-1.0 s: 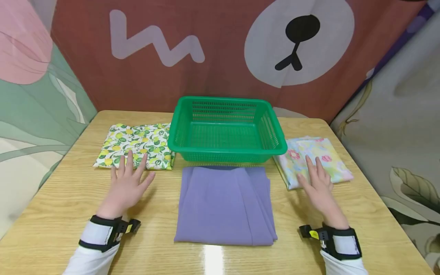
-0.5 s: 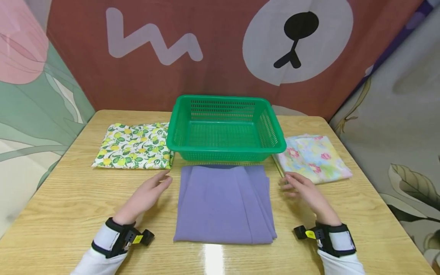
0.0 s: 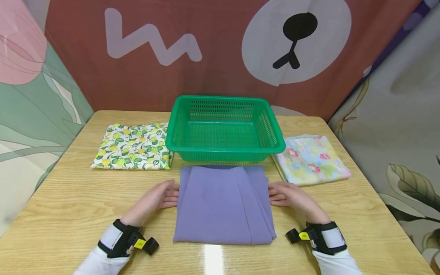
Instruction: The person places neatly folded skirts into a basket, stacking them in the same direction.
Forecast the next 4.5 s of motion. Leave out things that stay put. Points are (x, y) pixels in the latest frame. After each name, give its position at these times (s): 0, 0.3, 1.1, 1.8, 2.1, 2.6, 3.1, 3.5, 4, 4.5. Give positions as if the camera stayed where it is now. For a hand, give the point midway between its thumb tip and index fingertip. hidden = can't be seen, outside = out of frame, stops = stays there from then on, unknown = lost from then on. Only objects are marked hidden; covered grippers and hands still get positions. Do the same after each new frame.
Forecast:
folded purple skirt: (224, 205) (224, 204) (224, 204) (225, 203) (225, 202) (228, 196) (231, 170) (236, 125) (233, 108) (229, 122)
left hand: (179, 185) (191, 191) (199, 191) (197, 188) (197, 188) (198, 184) (199, 168) (199, 126) (202, 114) (203, 123)
right hand: (271, 187) (264, 192) (250, 189) (253, 188) (256, 187) (260, 182) (265, 158) (269, 119) (265, 105) (254, 120)

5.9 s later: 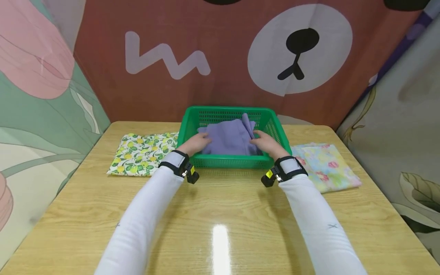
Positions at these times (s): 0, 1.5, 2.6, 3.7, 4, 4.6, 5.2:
left hand: (212, 135) (201, 157) (194, 193) (195, 194) (184, 170) (158, 150) (158, 155)
right hand: (254, 135) (271, 156) (271, 195) (269, 208) stops

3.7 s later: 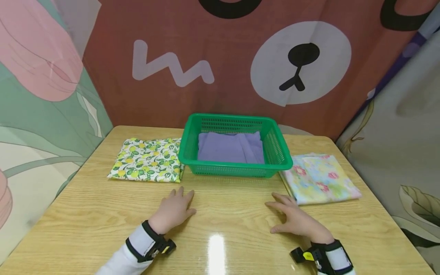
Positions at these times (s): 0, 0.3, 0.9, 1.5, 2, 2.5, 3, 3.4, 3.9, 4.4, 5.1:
folded lemon-print skirt: (148, 160) (148, 160) (149, 160) (149, 160) (147, 162) (144, 171) (143, 186) (144, 198) (154, 210) (176, 215) (201, 215)
left hand: (195, 201) (185, 176) (160, 155) (160, 160) (158, 164) (154, 173) (150, 190) (151, 202) (165, 214) (188, 220) (218, 220)

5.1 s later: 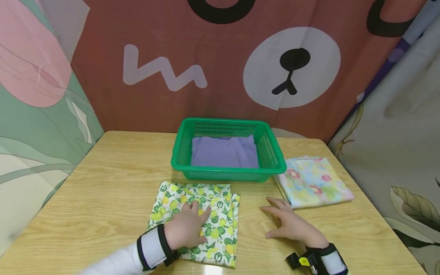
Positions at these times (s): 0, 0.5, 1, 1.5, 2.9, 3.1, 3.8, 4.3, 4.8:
folded lemon-print skirt: (195, 222) (211, 219) (220, 217) (223, 216) (226, 216) (228, 216) (231, 216) (233, 215) (235, 214)
left hand: (212, 226) (227, 223) (238, 220) (230, 212) (203, 201) (206, 202) stops
right hand: (264, 222) (266, 221) (267, 216) (266, 215) (262, 211) (260, 210) (259, 210) (259, 206) (261, 202)

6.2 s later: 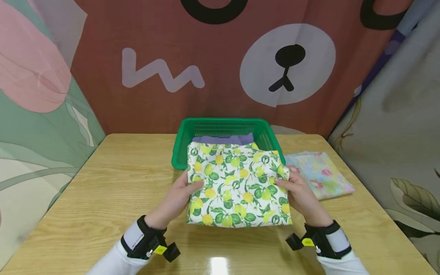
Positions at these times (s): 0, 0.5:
folded lemon-print skirt: (238, 185) (231, 143)
left hand: (205, 171) (201, 142)
right hand: (274, 174) (268, 144)

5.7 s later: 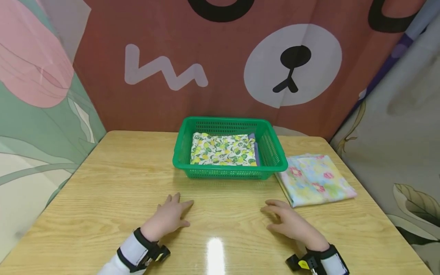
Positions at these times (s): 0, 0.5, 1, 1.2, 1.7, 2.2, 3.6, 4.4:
folded pastel floral skirt: (315, 180) (315, 180) (315, 180) (315, 180) (315, 180) (315, 182) (307, 210) (281, 216)
right hand: (266, 218) (265, 219) (282, 196) (296, 185) (308, 186) (301, 189) (294, 220) (265, 227)

